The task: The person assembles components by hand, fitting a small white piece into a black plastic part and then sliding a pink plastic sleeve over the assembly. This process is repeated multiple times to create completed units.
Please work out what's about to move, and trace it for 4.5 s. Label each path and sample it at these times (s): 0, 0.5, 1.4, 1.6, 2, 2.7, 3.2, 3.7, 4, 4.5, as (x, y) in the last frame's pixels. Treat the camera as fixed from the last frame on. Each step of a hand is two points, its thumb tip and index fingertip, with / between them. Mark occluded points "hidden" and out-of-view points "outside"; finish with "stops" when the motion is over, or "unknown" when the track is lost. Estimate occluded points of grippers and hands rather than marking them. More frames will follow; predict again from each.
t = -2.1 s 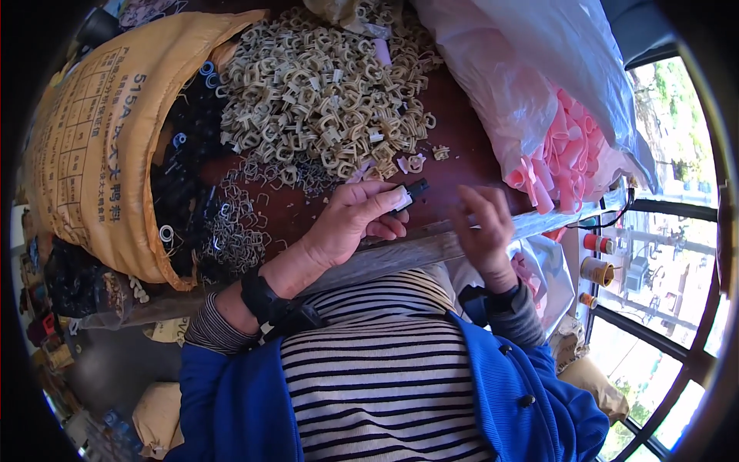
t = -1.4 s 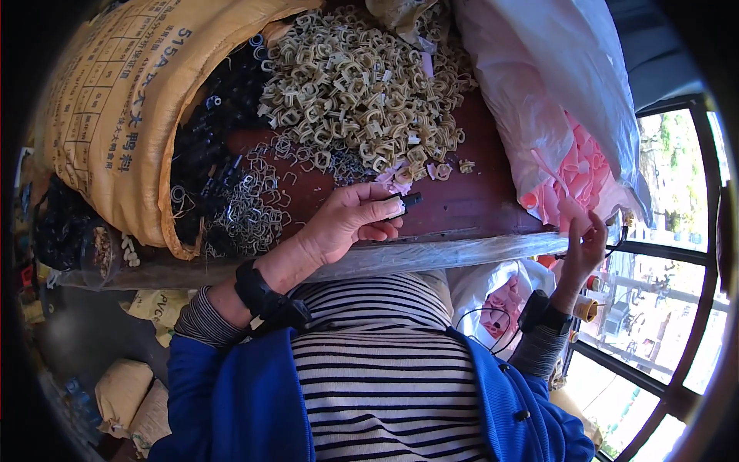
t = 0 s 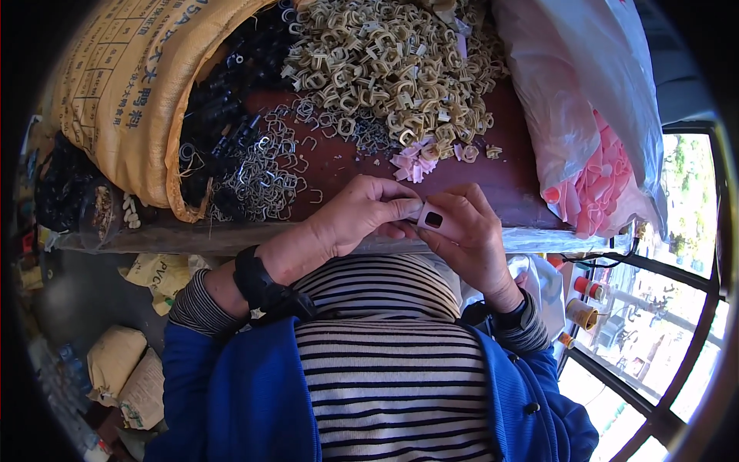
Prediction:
black plastic part: hidden hidden hidden hidden (235, 141) (328, 168) (344, 167) (364, 160) stops
left hand: (419, 203)/(424, 205) (427, 210)/(431, 205) (242, 136)/(238, 110) (243, 141)/(242, 114) (244, 146)/(246, 133) (329, 177)/(341, 165) (331, 164)/(353, 159) (344, 161)/(364, 155) (342, 165)/(366, 160) (342, 166)/(362, 162)
right hand: (427, 233)/(435, 199) (427, 268)/(428, 199) (526, 284)/(531, 277) (471, 219)/(472, 210) (393, 158)/(403, 158) (396, 151)/(406, 154) (401, 152)/(404, 150) (391, 164)/(390, 166) (388, 168)/(382, 170) (381, 178)/(379, 167)

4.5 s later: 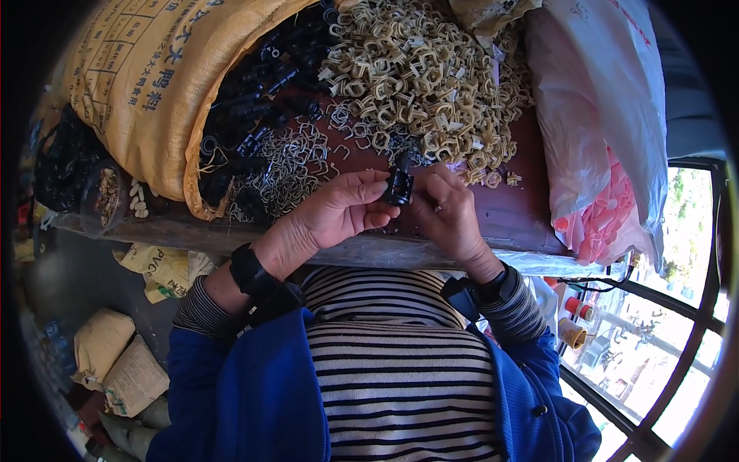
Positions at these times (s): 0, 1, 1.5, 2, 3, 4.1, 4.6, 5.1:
black plastic part: (400, 182) (401, 174) (407, 180) (402, 180) (402, 179) (420, 192) (396, 177) (297, 168)
left hand: (379, 181)/(396, 179) (380, 177)/(399, 170) (387, 185)/(407, 177) (384, 183)/(399, 180) (385, 185)/(396, 178) (398, 192)/(413, 184) (370, 177)/(391, 175) (275, 176)/(290, 167)
right hand: (412, 196)/(412, 185) (413, 197)/(418, 183) (421, 187)/(417, 188) (414, 192)/(412, 189) (427, 188)/(424, 186) (413, 202)/(411, 154) (425, 179)/(419, 153) (356, 156)/(347, 144)

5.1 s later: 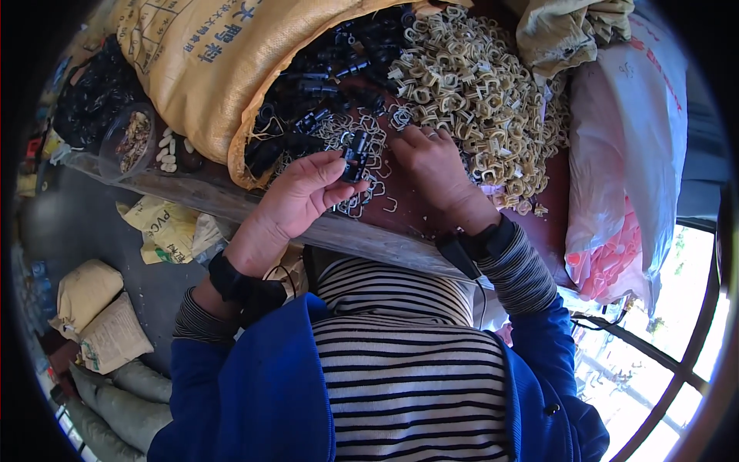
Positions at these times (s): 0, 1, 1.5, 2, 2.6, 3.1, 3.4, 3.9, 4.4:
black plastic part: (354, 157) (423, 179) (435, 188) (445, 200) (440, 203) (443, 203) (442, 190) (465, 189) (460, 179)
left hand: (331, 160)/(347, 155) (404, 183)/(418, 173) (418, 194)/(429, 186) (432, 206)/(442, 202) (425, 210)/(435, 209) (430, 206)/(440, 203) (429, 196)/(438, 192) (446, 196)/(461, 187) (446, 187)/(460, 178)
right hand: (405, 158)/(400, 145) (434, 192)/(421, 191) (464, 204)/(459, 203) (456, 220)/(461, 213) (440, 224)/(454, 198) (492, 217)/(502, 196) (538, 212)/(541, 210) (471, 187)/(466, 185) (467, 184)/(471, 189)

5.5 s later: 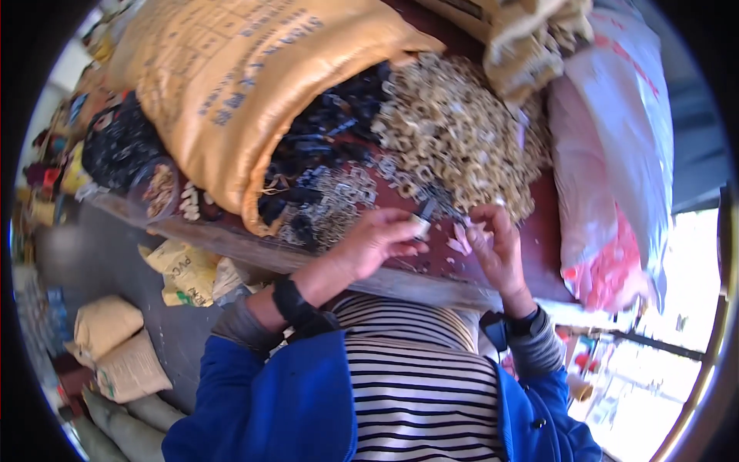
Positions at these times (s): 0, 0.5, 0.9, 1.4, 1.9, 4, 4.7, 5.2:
black plastic part: (424, 217) (403, 216) (415, 222) (439, 234) (435, 243) (449, 263) (439, 272) (440, 268)
off-white plastic ring piece: (419, 228) (401, 223) (411, 231) (435, 243) (432, 247) hidden hidden hidden
small pale pink button: hidden hidden hidden (449, 242) hidden (440, 260) hidden hidden
pink plastic sleeve: hidden hidden hidden hidden hidden (477, 270) (450, 278) (447, 275)
left hand: (417, 228)/(425, 227) (395, 218)/(403, 219) (407, 227)/(413, 225) (434, 244)/(439, 241) (429, 242)/(436, 244) (442, 257)/(444, 253) (436, 264)/(435, 264) (436, 260)/(437, 260)
right hand: (471, 232)/(480, 215) (477, 257)/(478, 248) (460, 240)/(464, 234) (448, 248)/(446, 246) (442, 257)/(448, 235) (463, 284)/(469, 247) (444, 284)/(450, 260) (436, 289)/(448, 254)

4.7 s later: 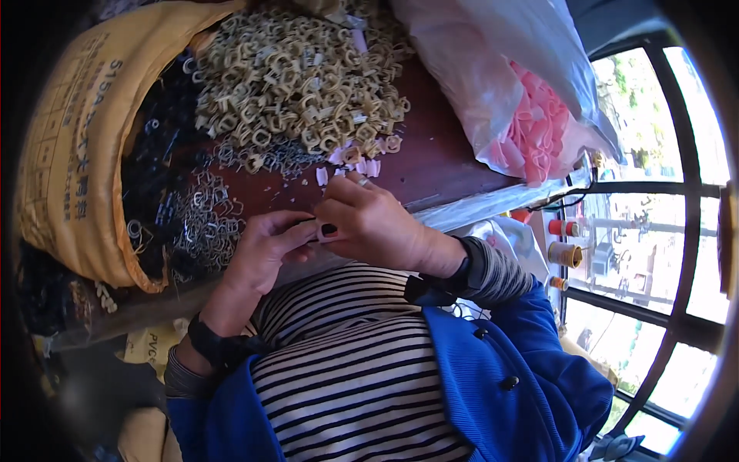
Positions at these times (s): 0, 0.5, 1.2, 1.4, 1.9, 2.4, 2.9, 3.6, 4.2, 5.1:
pink plastic sleeve: (334, 232) (332, 230) (338, 227) (335, 226) (343, 227) (345, 239) (319, 254) hidden hidden hidden
left hand: (311, 225)/(316, 223) (312, 220)/(317, 218) (340, 238)/(343, 200) (341, 238)/(344, 198) (342, 237)/(344, 200) (328, 233)/(331, 183) (303, 197)/(330, 152) (284, 181)/(319, 158) (270, 185)/(303, 168) (328, 182)/(357, 185)
right hand: (333, 241)/(321, 214) (325, 253)/(313, 210) (335, 280)/(311, 203) (335, 280)/(316, 204) (338, 270)/(322, 216) (326, 273)/(311, 219) (313, 297)/(300, 246) (524, 180)/(533, 178) (534, 139)/(548, 135) (365, 232)/(362, 192)

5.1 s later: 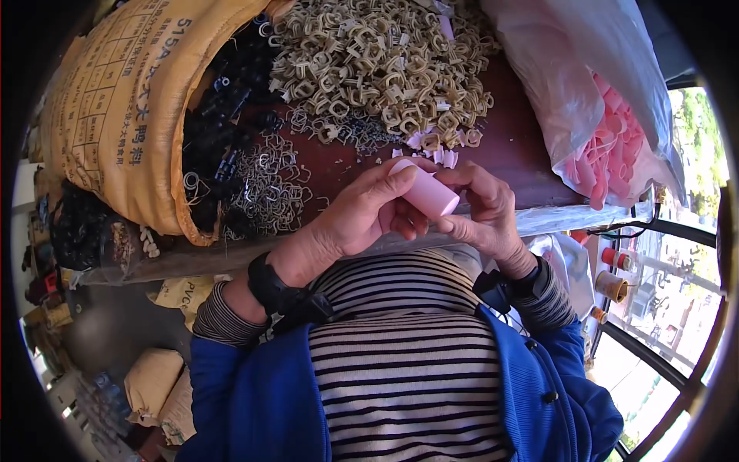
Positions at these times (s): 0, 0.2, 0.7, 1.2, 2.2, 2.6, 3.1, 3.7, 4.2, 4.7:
pink plastic sleeve with strap: (424, 189) (419, 187) (430, 191) (437, 200) (442, 195) (439, 195) (444, 194) (525, 158) (517, 155) (517, 155)
black plastic part: hidden hidden hidden hidden hidden hidden hidden hidden (204, 151) (282, 186)
left hand: (408, 163)/(435, 172) (402, 160)/(433, 170) (414, 179)/(432, 165) (426, 205)/(437, 180) (433, 207)/(442, 177) (431, 210)/(440, 181) (433, 212)/(441, 176) (235, 148)/(231, 127) (186, 141)/(198, 119) (275, 178)/(291, 160)
right hand: (437, 221)/(440, 180) (453, 198)/(435, 190) (470, 198)/(441, 187) (469, 179)/(445, 184) (471, 186)/(450, 189) (465, 194)/(450, 194) (472, 192)/(457, 185) (545, 168)/(551, 157) (394, 181)/(387, 173) (361, 167)/(362, 162)

